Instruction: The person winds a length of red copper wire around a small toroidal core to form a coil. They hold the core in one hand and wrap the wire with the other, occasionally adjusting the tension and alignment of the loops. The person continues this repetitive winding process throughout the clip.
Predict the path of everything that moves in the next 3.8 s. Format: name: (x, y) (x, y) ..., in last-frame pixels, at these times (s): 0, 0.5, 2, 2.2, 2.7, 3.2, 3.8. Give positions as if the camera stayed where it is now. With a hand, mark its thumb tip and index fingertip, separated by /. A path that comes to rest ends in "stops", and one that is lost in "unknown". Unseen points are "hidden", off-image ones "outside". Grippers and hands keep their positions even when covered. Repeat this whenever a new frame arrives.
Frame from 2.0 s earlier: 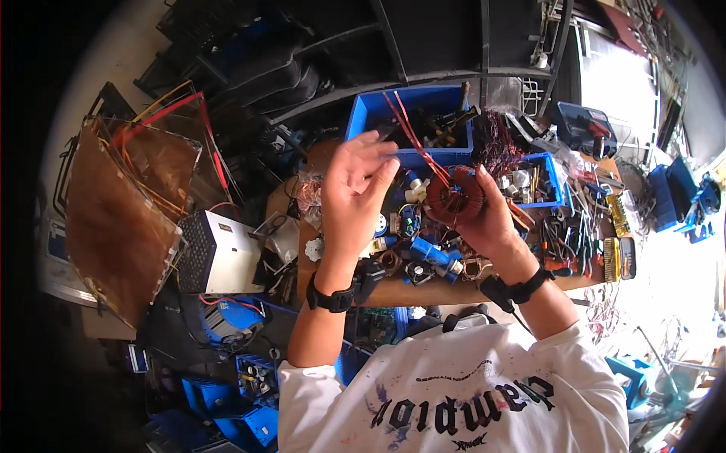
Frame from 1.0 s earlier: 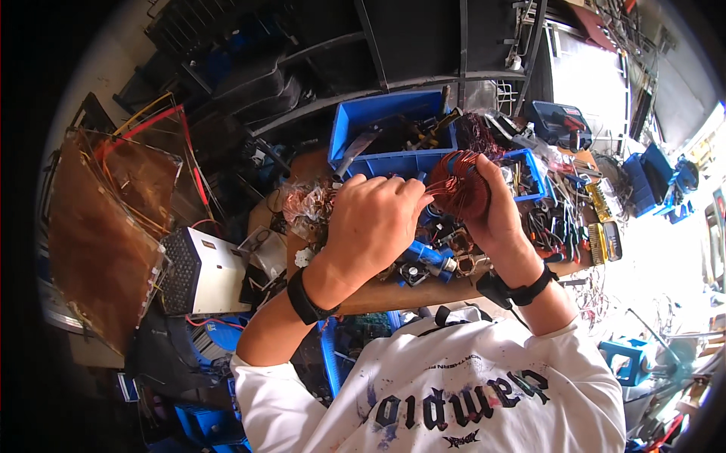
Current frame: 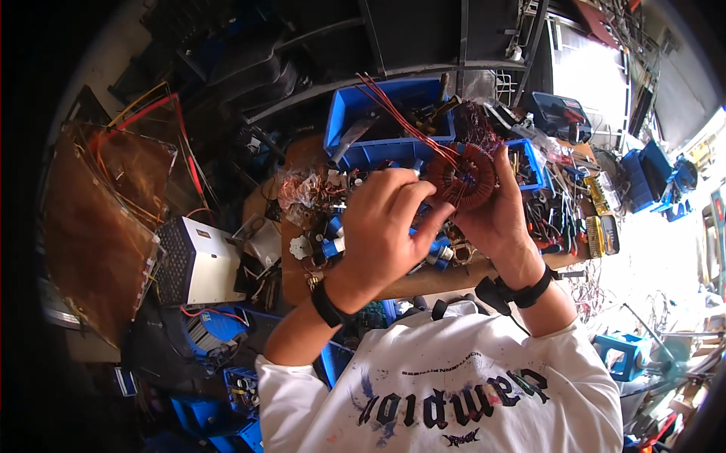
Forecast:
copper-wound toroidal coil: (463, 178) (466, 178) (442, 180) (424, 192) (418, 202) (422, 205) (415, 206)
left hand: (444, 205)/(431, 184) (454, 214)/(439, 188) (398, 197)/(436, 167) (367, 188)/(421, 167) (354, 198)/(415, 170) (360, 196)/(417, 174) (358, 196)/(413, 177)
right hand: (505, 147)/(461, 147) (512, 151)/(462, 141) (428, 196)/(451, 147) (418, 212)/(442, 149) (453, 213)/(457, 196) (450, 215)/(455, 205) (445, 219)/(442, 206)

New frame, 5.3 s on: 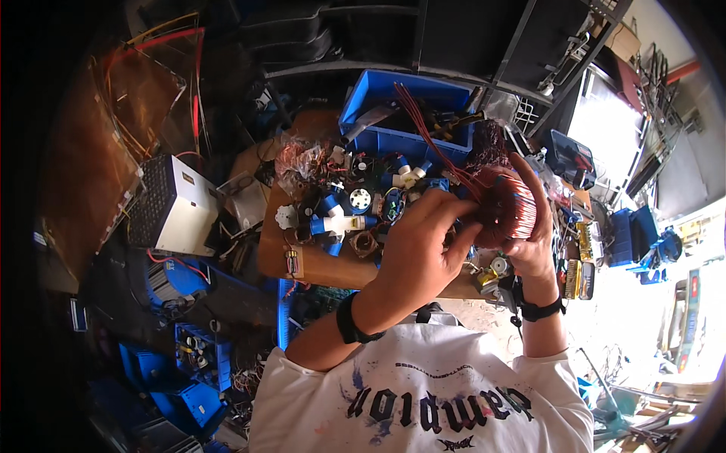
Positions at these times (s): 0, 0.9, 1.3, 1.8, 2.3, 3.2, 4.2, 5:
copper-wound toroidal coil: (500, 207) (505, 209) (509, 205) (508, 182) (508, 186) (529, 172) (543, 174) (551, 160)
left hand: (472, 229)/(472, 207) (488, 221)/(488, 206) (487, 208)/(489, 208) (476, 186)/(489, 175) (492, 197)/(476, 198) (494, 196)/(487, 191) (518, 211)/(518, 194) (513, 235)/(513, 224)
right hand: (509, 253)/(512, 155) (524, 248)/(508, 163) (533, 231)/(510, 163) (539, 190)/(507, 154) (533, 189)/(505, 149) (559, 160)/(536, 144) (574, 160)/(559, 152) (593, 153)/(565, 140)

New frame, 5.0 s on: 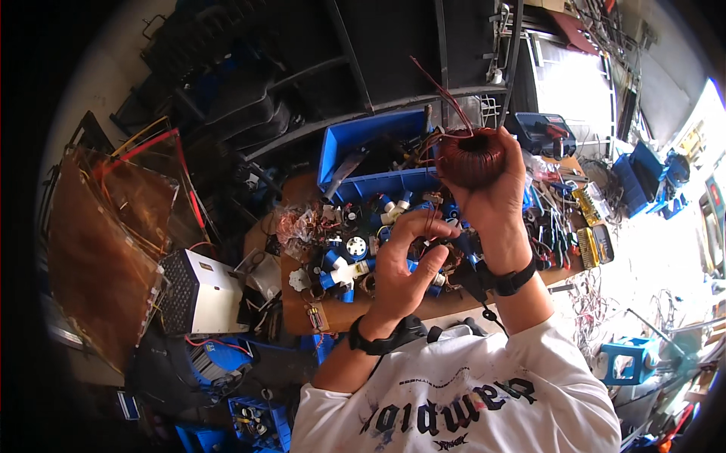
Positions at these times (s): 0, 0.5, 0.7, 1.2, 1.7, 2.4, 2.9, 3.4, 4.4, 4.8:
copper-wound toroidal coil: (471, 157) (478, 156) (488, 148) (470, 154) (470, 156) (465, 147) (470, 149) (457, 163) (462, 158) (454, 161)
left hand: (441, 242)/(446, 231) (425, 231)/(442, 243) (434, 274)/(443, 280) (418, 227)/(433, 238) (445, 266)/(465, 278) (433, 265)/(445, 263) (427, 254)/(438, 272) (394, 184)/(422, 209) (423, 236)/(430, 233) (422, 208)/(444, 224)
right hand: (507, 130)/(480, 131) (513, 129)/(488, 130) (528, 126)/(497, 122) (506, 125)/(480, 124) (504, 123)/(475, 126) (496, 117)/(465, 118) (502, 117)/(473, 122) (481, 135)/(452, 135) (499, 121)/(456, 123) (484, 129)/(448, 128)

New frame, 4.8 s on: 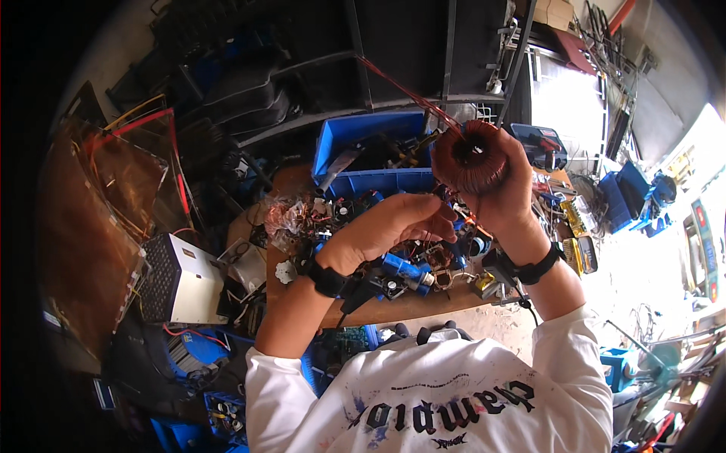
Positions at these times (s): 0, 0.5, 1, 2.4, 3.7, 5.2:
copper-wound toroidal coil: (471, 157) (475, 162) (478, 162) (490, 147) (483, 164) (390, 200)
left hand: (437, 199)/(454, 217) (446, 201)/(458, 223) (455, 205)/(460, 211) (438, 239)/(437, 239) (441, 225)/(441, 221) (355, 188)/(400, 172)
right hand: (503, 130)/(468, 126) (512, 136)/(469, 127) (516, 138)/(476, 125) (521, 114)/(488, 117) (528, 140)/(477, 129) (413, 194)/(416, 149)

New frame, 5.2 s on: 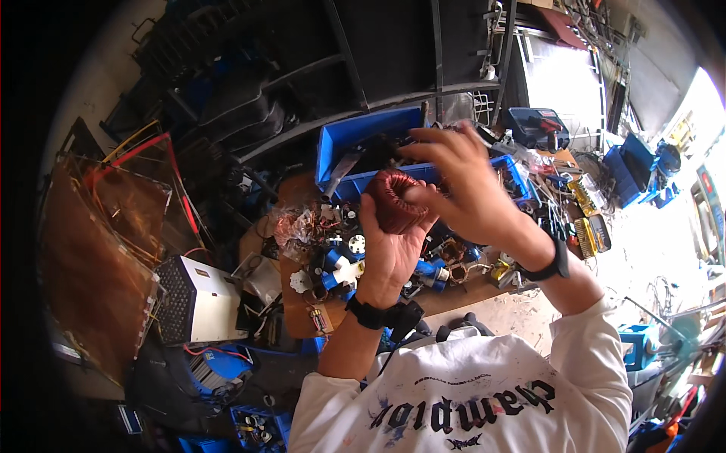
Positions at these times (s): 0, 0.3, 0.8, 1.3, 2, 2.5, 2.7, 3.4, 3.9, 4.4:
copper-wound toroidal coil: (396, 202) (370, 205) (391, 215) (404, 210) (408, 209) (409, 215) (406, 213) (404, 207) (411, 203) (411, 202)
left hand: (358, 193)/(403, 171) (325, 213)/(375, 177) (354, 241)/(389, 175) (411, 231)/(400, 177) (413, 224)/(401, 179) (398, 226)/(405, 186) (388, 220)/(406, 189) (350, 204)/(405, 179) (361, 198)/(425, 179) (360, 196)/(424, 176)
right hand: (418, 194)/(417, 147) (496, 253)/(500, 242) (482, 226)/(475, 218) (453, 223)/(449, 218) (464, 216)/(459, 205) (457, 224)/(456, 219) (443, 220)/(443, 212) (460, 221)/(460, 196) (441, 230)/(441, 220) (451, 230)/(460, 217)

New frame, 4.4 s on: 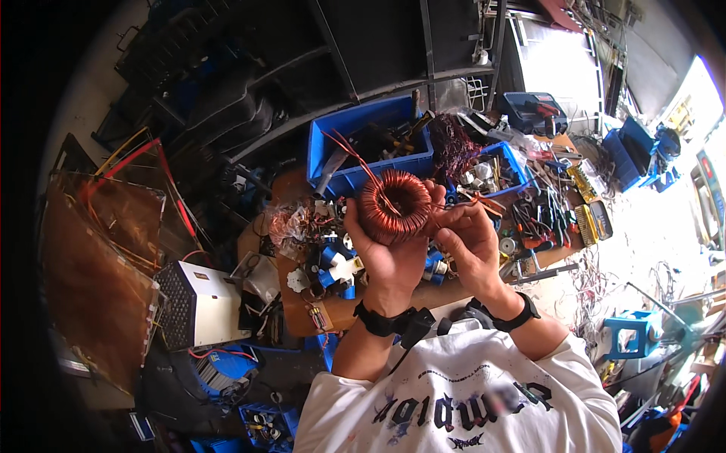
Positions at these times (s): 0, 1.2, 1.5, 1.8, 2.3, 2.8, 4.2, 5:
copper-wound toroidal coil: (396, 206) (384, 242) (387, 236) (397, 230) (420, 209) (419, 204) (475, 196) (475, 190)
left hand: (342, 202)/(408, 178) (375, 288)/(381, 191) (388, 275)/(380, 190) (414, 255)/(384, 187) (449, 220)/(399, 181) (452, 211)/(388, 183) (465, 205)/(462, 207) (473, 201)/(469, 199)
right hand: (440, 233)/(449, 219) (435, 273)/(434, 259) (436, 260)/(438, 248) (435, 246)/(435, 234) (466, 209)/(457, 201) (457, 213)/(435, 209) (483, 189)/(473, 192) (477, 179)/(483, 174)

